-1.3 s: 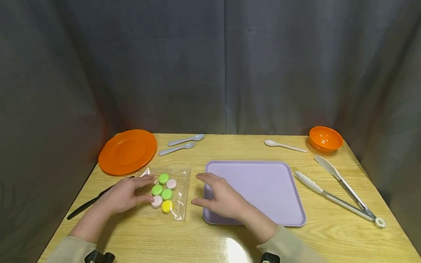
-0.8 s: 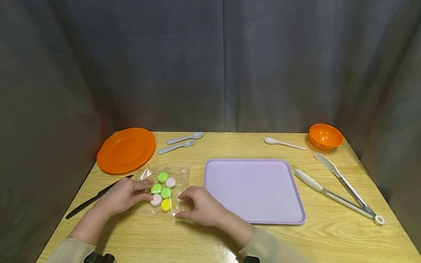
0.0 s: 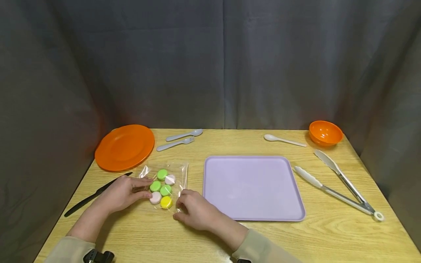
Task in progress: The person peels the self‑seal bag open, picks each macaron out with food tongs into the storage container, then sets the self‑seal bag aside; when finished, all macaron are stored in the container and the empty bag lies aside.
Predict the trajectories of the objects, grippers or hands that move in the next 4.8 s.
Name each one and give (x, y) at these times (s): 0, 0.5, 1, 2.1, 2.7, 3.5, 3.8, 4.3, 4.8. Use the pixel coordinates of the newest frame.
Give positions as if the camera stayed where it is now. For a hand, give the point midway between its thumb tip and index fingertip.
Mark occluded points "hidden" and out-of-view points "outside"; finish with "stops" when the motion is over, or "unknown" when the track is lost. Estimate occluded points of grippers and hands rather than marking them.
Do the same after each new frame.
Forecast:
right hand: (179, 207) (181, 204) (190, 195) (195, 191) (187, 186) (187, 178) (193, 175) (190, 171) (192, 169)

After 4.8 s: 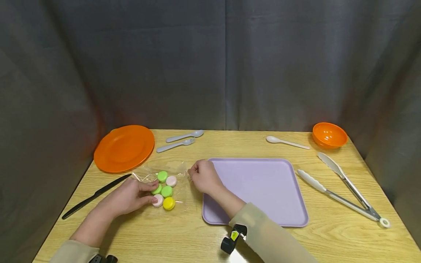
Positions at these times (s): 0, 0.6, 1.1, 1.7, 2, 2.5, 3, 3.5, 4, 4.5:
left hand: (163, 189) (162, 189) (162, 188) (161, 187) (162, 187) (162, 187) (167, 186) (161, 177) stops
right hand: (193, 171) (199, 171) (202, 172) (195, 178) (192, 184) (191, 184) unknown

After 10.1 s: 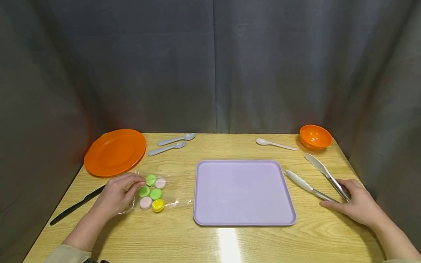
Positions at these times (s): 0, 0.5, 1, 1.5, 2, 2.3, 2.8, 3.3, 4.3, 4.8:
metal tongs with white tips: (326, 188) (326, 185) (319, 180) (286, 179) (243, 179) (229, 180) (211, 184) (195, 185) (184, 181) (187, 180)
right hand: (321, 187) (322, 185) (316, 182) (286, 181) (247, 181) (234, 180) (217, 183) (204, 184) (196, 184) (199, 183)

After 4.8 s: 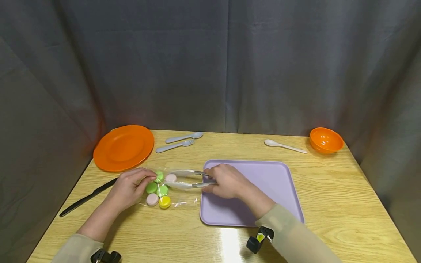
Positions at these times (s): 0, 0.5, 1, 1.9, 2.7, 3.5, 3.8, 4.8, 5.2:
metal tongs with white tips: (195, 179) (215, 177) (238, 171) (248, 174) (237, 179) (206, 183) (197, 184) (183, 189) (187, 188)
pink macaron: (171, 178) (189, 176) (214, 169) (223, 169) stops
right hand: (206, 182) (223, 179) (246, 172) (255, 176) (243, 178) (215, 182) (206, 183) (198, 191) (200, 189)

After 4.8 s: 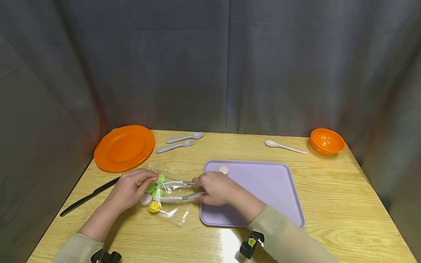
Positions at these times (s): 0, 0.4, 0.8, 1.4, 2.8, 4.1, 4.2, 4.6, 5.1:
clear self-seal bag of macarons: (164, 195) (165, 194) (165, 194) (165, 193) (166, 192) (168, 188) (168, 188) (169, 187) (167, 191)
metal tongs with white tips: (184, 190) (187, 188) (192, 186) (219, 182) (269, 174) (226, 184) (223, 185) (206, 187) (194, 190)
green macaron: (159, 193) (161, 191) (166, 189) (190, 183) (240, 170) stops
right hand: (198, 192) (200, 190) (204, 186) (230, 184) (273, 178) (234, 184) (230, 185) (216, 186) (204, 189)

